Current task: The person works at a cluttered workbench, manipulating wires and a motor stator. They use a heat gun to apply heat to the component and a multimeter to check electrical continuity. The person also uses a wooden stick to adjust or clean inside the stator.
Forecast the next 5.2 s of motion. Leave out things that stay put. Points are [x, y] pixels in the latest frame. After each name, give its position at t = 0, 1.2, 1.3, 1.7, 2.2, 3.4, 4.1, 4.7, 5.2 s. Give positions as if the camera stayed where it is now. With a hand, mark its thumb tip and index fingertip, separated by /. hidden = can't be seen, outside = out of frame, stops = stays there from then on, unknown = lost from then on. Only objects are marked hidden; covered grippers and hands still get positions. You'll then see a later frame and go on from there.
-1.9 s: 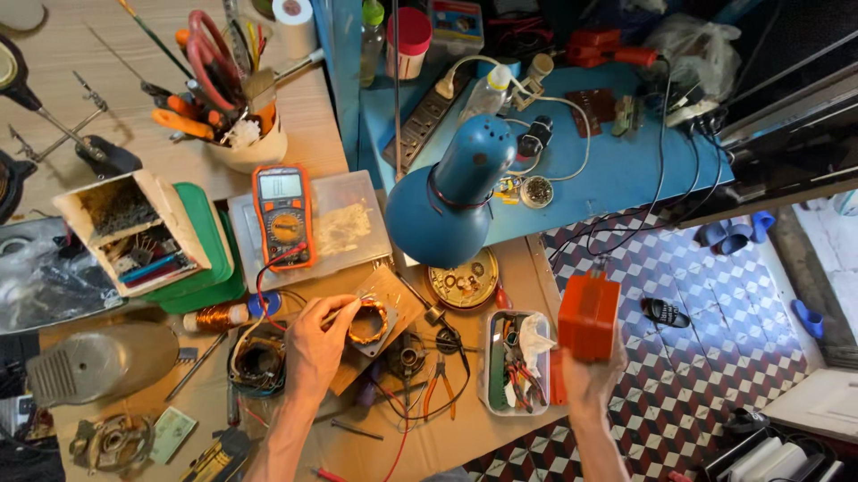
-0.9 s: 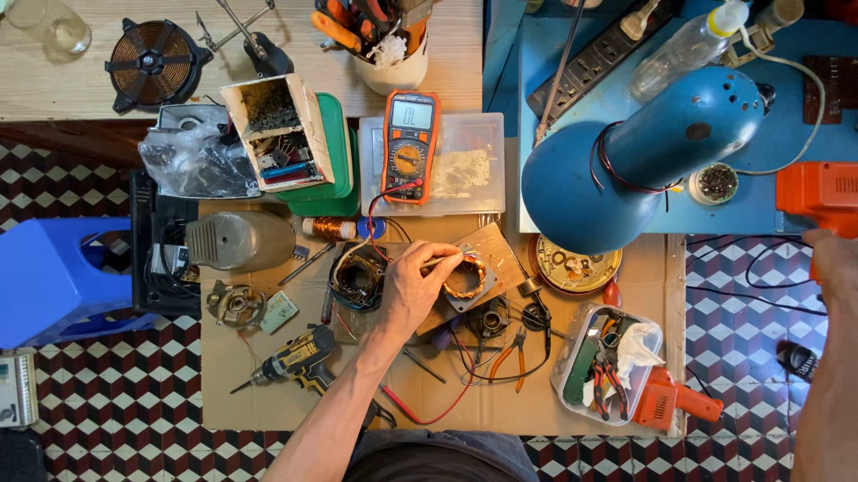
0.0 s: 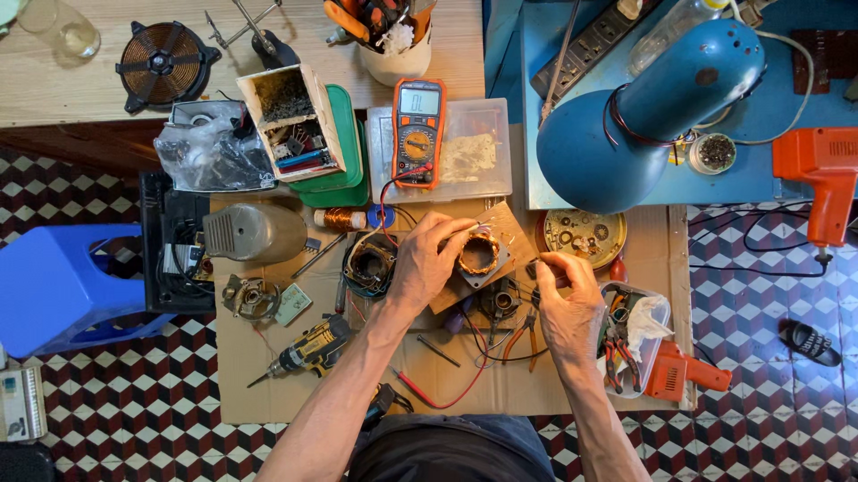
right hand: [541, 266]/[545, 256] [534, 285]/[535, 278] [529, 280]/[532, 272] [508, 258]/[514, 249] [492, 248]/[496, 227] [488, 230]/[491, 227] [490, 228]/[492, 228] [574, 271]/[580, 256] [604, 438]/[612, 433]

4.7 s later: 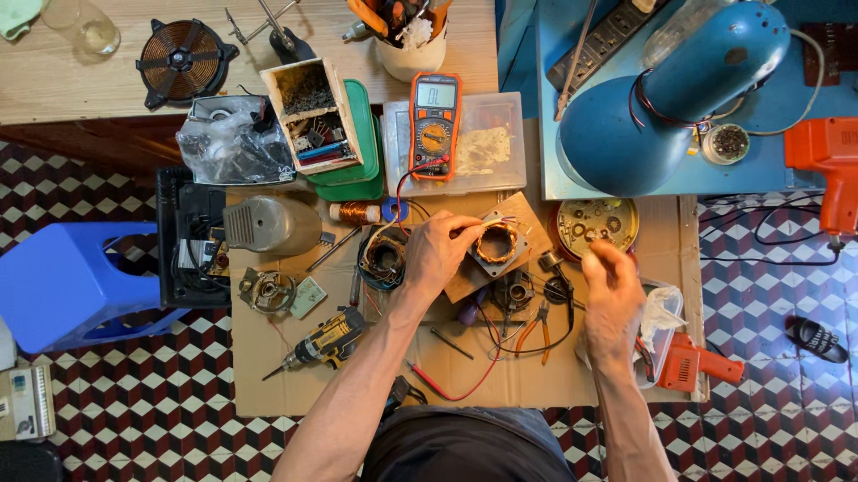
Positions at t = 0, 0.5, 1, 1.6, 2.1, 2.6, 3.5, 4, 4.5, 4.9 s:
copper-wound motor stator with leads: [496, 244] [499, 248] [504, 254] [505, 268] [492, 259] [489, 256] [492, 246] stops
left hand: [481, 228]/[477, 222] [484, 232]/[481, 223] [490, 241]/[485, 228] [490, 255]/[486, 242] [479, 246]/[474, 235] [470, 235]/[469, 229] stops
right hand: [590, 258]/[595, 245] [620, 433]/[628, 429] [641, 433]/[655, 426] [655, 468]/[671, 467] [599, 456]/[618, 452] [556, 387]/[565, 375] [523, 230]/[519, 224] [519, 228]/[514, 224] [517, 226]/[513, 227] [508, 230]/[502, 226]

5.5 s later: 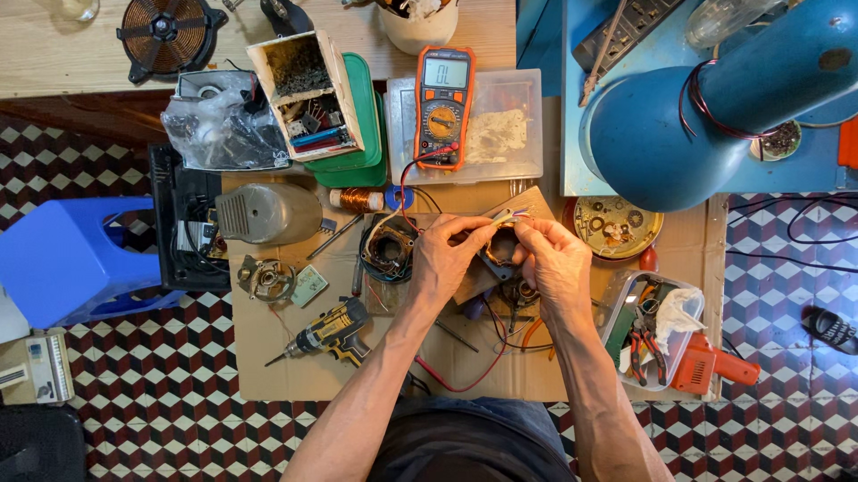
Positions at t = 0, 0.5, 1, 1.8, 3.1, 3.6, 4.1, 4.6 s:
right hand: [523, 225]/[517, 227] [526, 226]/[520, 227] [530, 227]/[523, 230] [526, 227]/[520, 230] [599, 287]/[590, 279] [556, 228]/[556, 218] [567, 237]/[570, 226] [569, 246]/[569, 237]

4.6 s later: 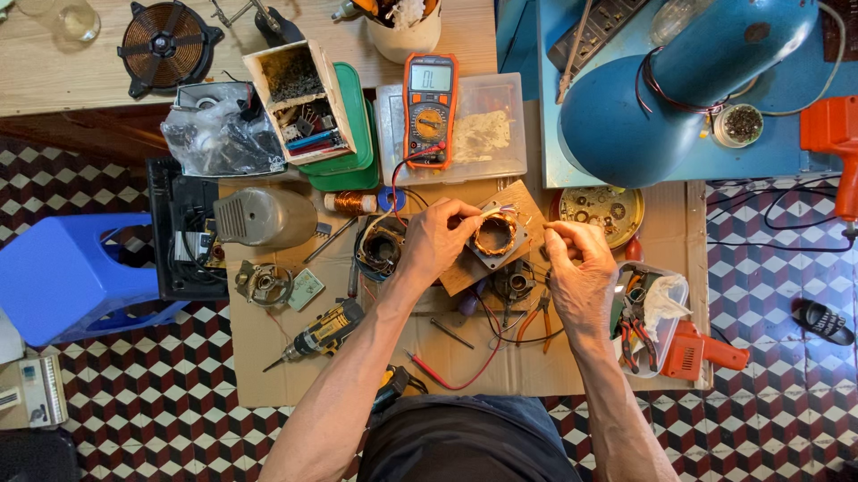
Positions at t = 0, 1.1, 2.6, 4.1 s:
copper-wound motor stator with leads: [493, 236] [516, 257] [496, 241] [512, 241]
left hand: [478, 220]/[476, 213] [496, 243]/[492, 239] [486, 224]/[480, 221] [500, 225]/[492, 217]
right hand: [549, 233]/[549, 225] [572, 259]/[568, 256] [433, 8]/outside [564, 314]/[561, 300]

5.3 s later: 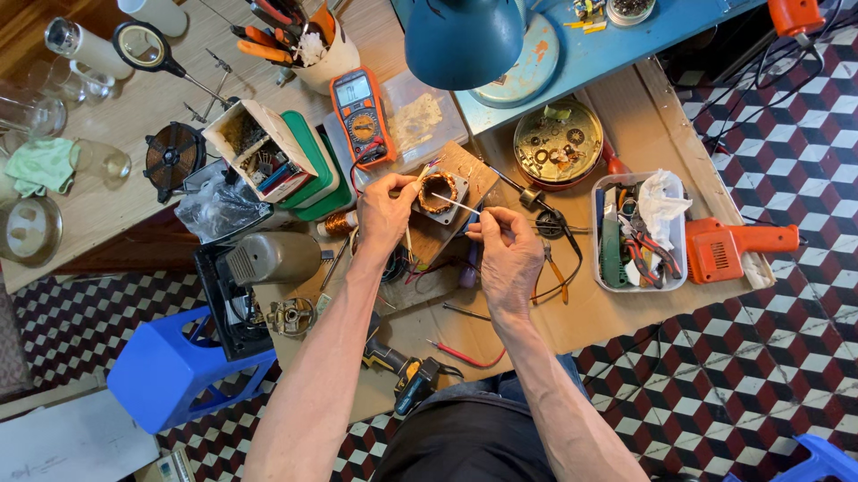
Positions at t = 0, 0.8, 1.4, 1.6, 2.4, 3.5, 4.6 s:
thin white stick: [456, 204] [420, 230] [404, 218] [397, 217] [391, 211] [418, 226] [444, 214]
right hand: [486, 214]/[485, 211] [457, 239]/[458, 215] [448, 225]/[446, 203] [442, 222]/[436, 202] [434, 218]/[428, 195] [457, 232]/[452, 212] [470, 234]/[476, 226]

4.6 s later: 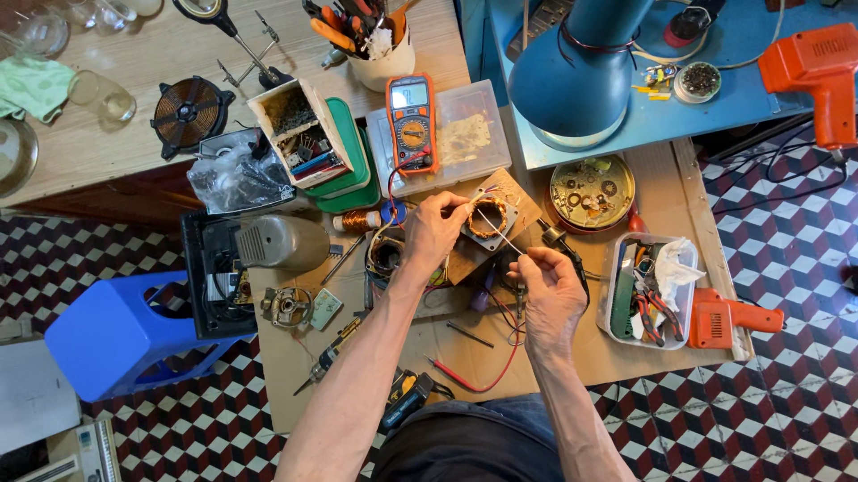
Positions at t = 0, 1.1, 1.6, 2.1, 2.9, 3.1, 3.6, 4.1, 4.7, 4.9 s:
copper-wound motor stator with leads: [488, 220] [492, 222] [476, 219] [475, 222] [474, 218] [472, 215] [471, 214] [476, 215] stops
thin white stick: [500, 233] [484, 207] [470, 190] [471, 191] [478, 205] [473, 203] [474, 201] [472, 203] [466, 187] [464, 187]
right hand: [525, 258]/[530, 251] [497, 235]/[500, 232] [479, 219]/[485, 205] [480, 221]/[485, 206] [479, 215]/[488, 199] [474, 211]/[480, 193] [475, 212]/[480, 203] [476, 212]/[481, 205] stops

